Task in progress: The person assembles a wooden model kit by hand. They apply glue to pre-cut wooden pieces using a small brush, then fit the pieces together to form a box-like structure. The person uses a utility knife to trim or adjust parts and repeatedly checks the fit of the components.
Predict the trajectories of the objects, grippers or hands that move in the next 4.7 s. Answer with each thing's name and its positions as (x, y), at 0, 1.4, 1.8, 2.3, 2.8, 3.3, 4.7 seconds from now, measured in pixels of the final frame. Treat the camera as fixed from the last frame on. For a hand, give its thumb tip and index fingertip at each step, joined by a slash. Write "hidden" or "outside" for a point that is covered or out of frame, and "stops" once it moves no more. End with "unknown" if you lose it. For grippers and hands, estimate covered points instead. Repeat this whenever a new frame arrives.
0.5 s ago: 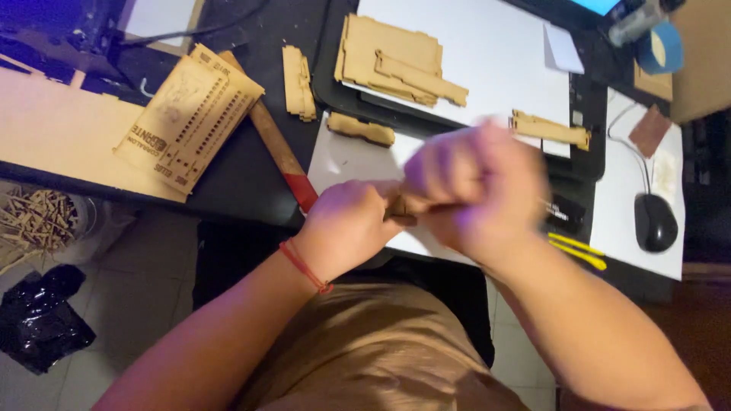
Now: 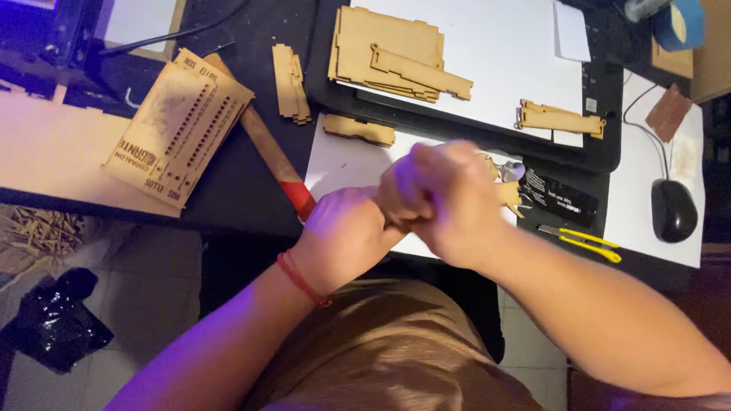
partly assembled wooden box: (394, 219) (499, 215) (468, 221) (508, 242) (543, 246) (547, 272) (533, 278)
left hand: (409, 227)/(387, 227) (487, 230)/(500, 217) (434, 244)/(459, 181) (469, 225)/(465, 178) (474, 239)/(488, 198) (494, 249)/(516, 194) (507, 302)/(533, 259)
right hand: (414, 214)/(431, 222) (505, 226)/(508, 219) (496, 224)/(534, 198) (572, 229)/(596, 192) (603, 268)/(623, 211) (621, 261)/(625, 221) (579, 280)/(590, 253)

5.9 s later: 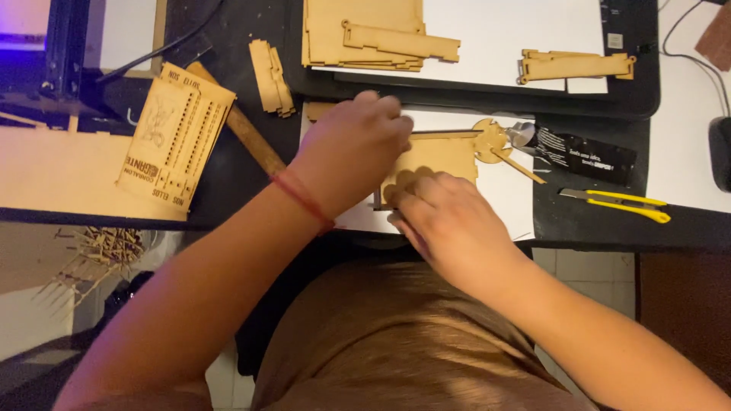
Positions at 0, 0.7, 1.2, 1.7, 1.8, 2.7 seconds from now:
left hand: (402, 145)/(394, 145) (382, 125)/(391, 140) (384, 126)/(394, 140) stops
right hand: (396, 220)/(395, 197) (390, 200)/(390, 197) (396, 203)/(389, 196) (403, 204)/(388, 193) (401, 204)/(390, 193) (384, 203)/(389, 197)

